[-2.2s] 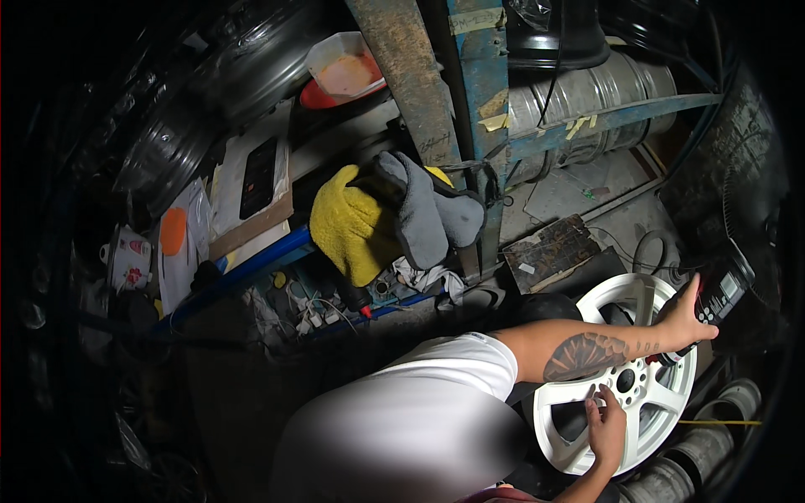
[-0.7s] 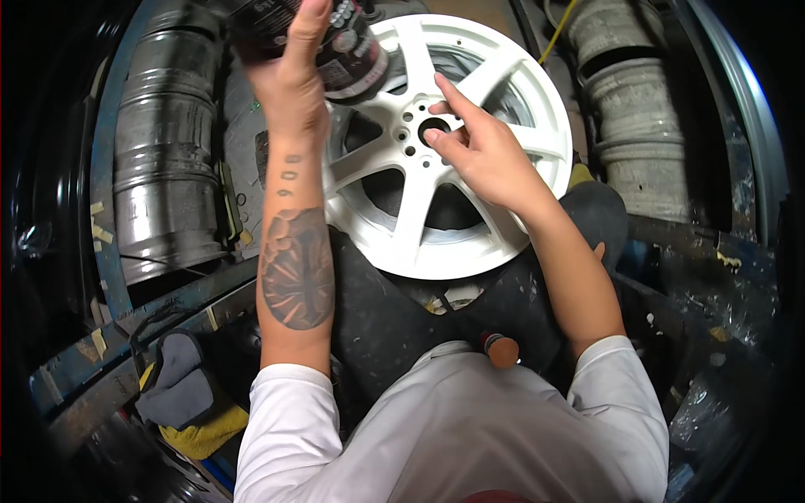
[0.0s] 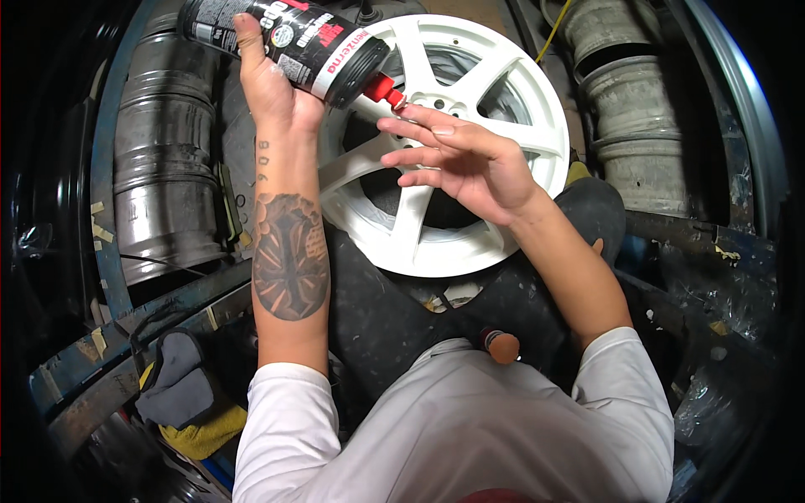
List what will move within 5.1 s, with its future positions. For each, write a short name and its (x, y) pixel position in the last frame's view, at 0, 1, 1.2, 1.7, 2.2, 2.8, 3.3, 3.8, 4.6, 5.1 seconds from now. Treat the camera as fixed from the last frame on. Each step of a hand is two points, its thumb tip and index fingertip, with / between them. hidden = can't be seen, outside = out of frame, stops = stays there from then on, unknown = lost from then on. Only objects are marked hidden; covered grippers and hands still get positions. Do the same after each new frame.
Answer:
black polish bottle with red cap: (292, 41) (340, 71) (344, 76) (339, 67) (340, 60) (341, 55) (340, 57) (336, 61) (351, 57) (348, 54)
left hand: (232, 26)/(277, 8) (269, 17)/(312, 7) (278, 15)/(319, 10) (275, 14)/(317, 12) (280, 12)/(313, 13) (287, 8)/(316, 7) (290, 10)/(316, 7) (283, 12)/(312, 12) outside (295, 1)/outside
right hand: (444, 126)/(398, 110) (432, 258)/(419, 219) (431, 250)/(415, 216) (428, 276)/(408, 244) (418, 263)/(398, 229) (428, 261)/(412, 227) (421, 229)/(413, 191) (425, 277)/(404, 243) (468, 163)/(428, 130) (440, 191)/(426, 159)

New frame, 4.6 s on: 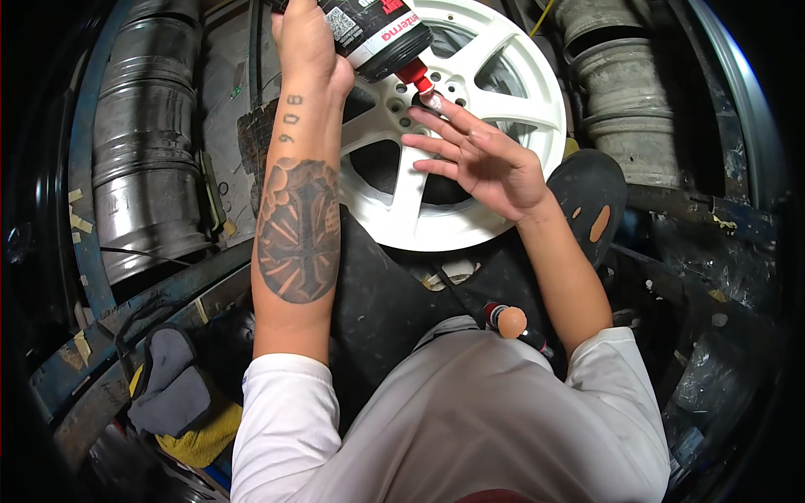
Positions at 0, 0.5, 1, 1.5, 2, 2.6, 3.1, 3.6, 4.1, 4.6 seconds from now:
black polish bottle with red cap: (355, 20) (353, 17) (326, 13) (275, 26) (230, 106) (244, 124) (226, 142) (236, 128) stops
red pneumatic mini polisher: (506, 321) (506, 321) (506, 321) (506, 321) (506, 321) (506, 321) (506, 321) (506, 321) (524, 316) (494, 177)
left hand: outside outside outside (225, 15)/outside (208, 95)/(238, 89) (204, 97)/(220, 116) (184, 119)/(181, 132) (469, 305)/(476, 288) (510, 332)/(513, 305) (500, 189)/(497, 179)
right hand: (475, 129)/(428, 99) (440, 162)/(423, 130) (413, 202)/(409, 161) (416, 187)/(420, 144) (407, 183)/(416, 137) (422, 198)/(426, 151) (418, 200)/(416, 151) (508, 130)/(512, 93) (503, 138)/(491, 103) (581, 142)/(527, 106)

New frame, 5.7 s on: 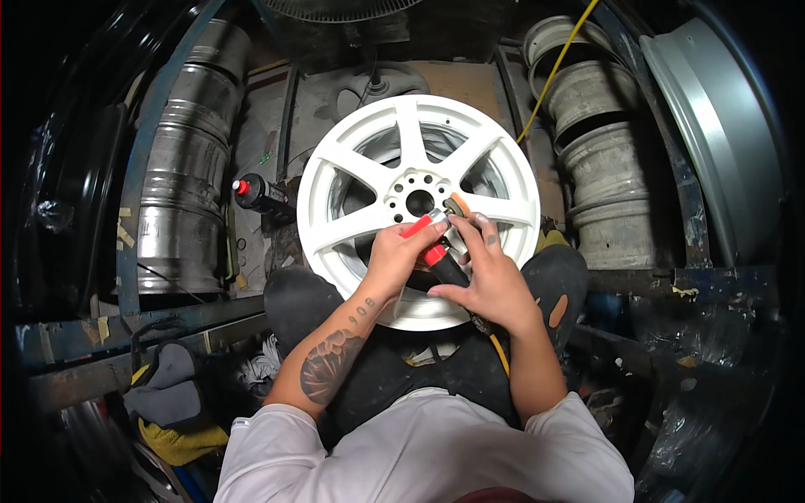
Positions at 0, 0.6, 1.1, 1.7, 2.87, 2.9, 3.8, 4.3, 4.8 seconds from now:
red pneumatic mini polisher: (430, 231) (471, 213) (568, 293) (541, 398) (436, 221) (429, 217) (415, 219) (415, 217) (417, 213)
left hand: (440, 225)/(438, 237) (433, 220)/(456, 220) (501, 349)/(500, 311) (507, 391)/(489, 310) (486, 240)/(482, 224) (480, 232)/(475, 220) (456, 228)/(450, 230) stops
right hand: (434, 291)/(457, 218) (463, 247)/(507, 183) (553, 319)/(597, 268) (544, 419)/(548, 380) (444, 231)/(444, 215) (437, 226)/(438, 213) (410, 232)/(419, 229) stops

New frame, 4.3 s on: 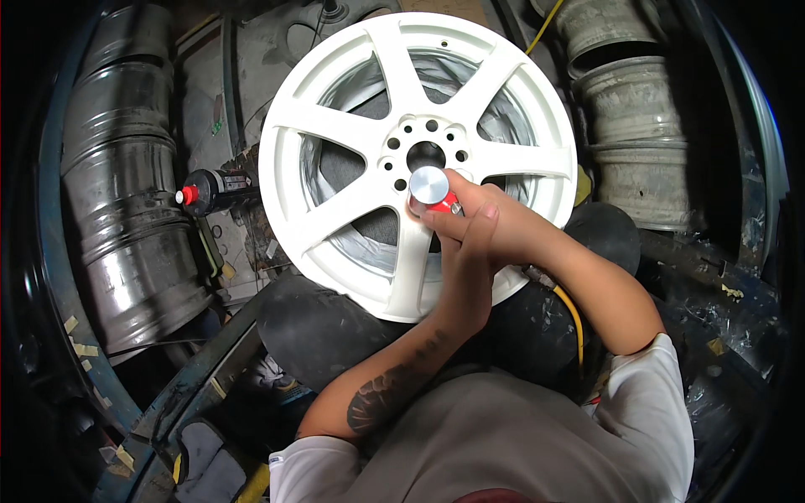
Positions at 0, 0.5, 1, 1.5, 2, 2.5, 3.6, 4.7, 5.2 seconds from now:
red pneumatic mini polisher: (431, 194) (432, 186) (449, 184) (458, 178) (458, 176) (461, 176) (432, 201) (429, 214) (439, 211)
left hand: (482, 207)/(480, 192) (482, 203)/(479, 192) (506, 204)/(479, 187) (516, 199)/(490, 181) (516, 196)/(492, 181) (515, 198)/(496, 183) (489, 214)/(476, 200) (481, 229)/(493, 205) (488, 239)/(501, 217)
right hand: (424, 215)/(433, 196) (423, 209)/(428, 189) (441, 209)/(442, 187) (452, 201)/(454, 179) (454, 198)/(456, 174) (451, 202)/(455, 179) (427, 231)/(427, 210) (429, 243)/(428, 208) (439, 242)/(426, 201)

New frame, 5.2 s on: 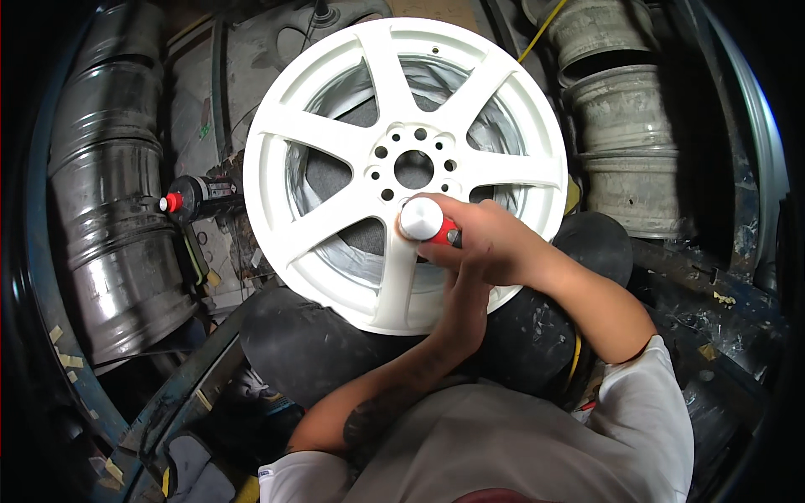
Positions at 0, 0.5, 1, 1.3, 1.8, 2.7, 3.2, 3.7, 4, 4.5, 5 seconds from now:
red pneumatic mini polisher: (425, 223) (423, 229) (422, 237) (422, 234) (421, 229) (416, 215) (420, 244) (419, 228) (410, 237) (429, 213) (415, 225)
left hand: (475, 251)/(488, 228) (473, 253)/(470, 228) (475, 256)/(479, 236) (484, 258)/(483, 233) (481, 258)/(478, 240) (469, 251)/(481, 236) (488, 284)/(477, 264) (488, 276)/(476, 257) (485, 284)/(473, 263) (486, 269)/(482, 246) (480, 280)/(472, 247)
right hand: (425, 254)/(412, 213) (432, 260)/(417, 207) (429, 265)/(419, 219) (428, 257)/(418, 218) (431, 256)/(423, 207) (424, 243)/(418, 198) (435, 260)/(426, 222) (437, 251)/(429, 207) (431, 258)/(417, 208) (438, 239)/(436, 197) (431, 249)/(427, 210)

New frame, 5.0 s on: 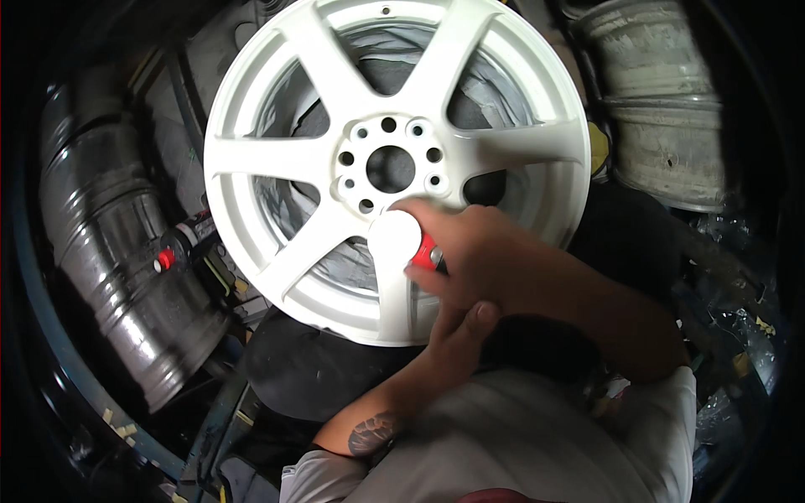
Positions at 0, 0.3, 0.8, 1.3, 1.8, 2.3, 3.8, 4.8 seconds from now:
red pneumatic mini polisher: (401, 240) (412, 224) (432, 193) (424, 182) (433, 189) (428, 188) (424, 251) (429, 244)
left hand: (481, 303)/(479, 246) (497, 277)/(505, 237) (520, 252)/(537, 211) (510, 232)/(530, 199) (522, 242)/(537, 198) (520, 229)/(525, 187) (465, 295)/(477, 235) (474, 294)/(468, 236)
right hand: (420, 271)/(415, 217) (417, 267)/(418, 219) (432, 237)/(437, 184) (433, 227)/(431, 180) (434, 229)/(435, 176) (428, 230)/(431, 183) (426, 289)/(430, 248) (432, 284)/(424, 238)

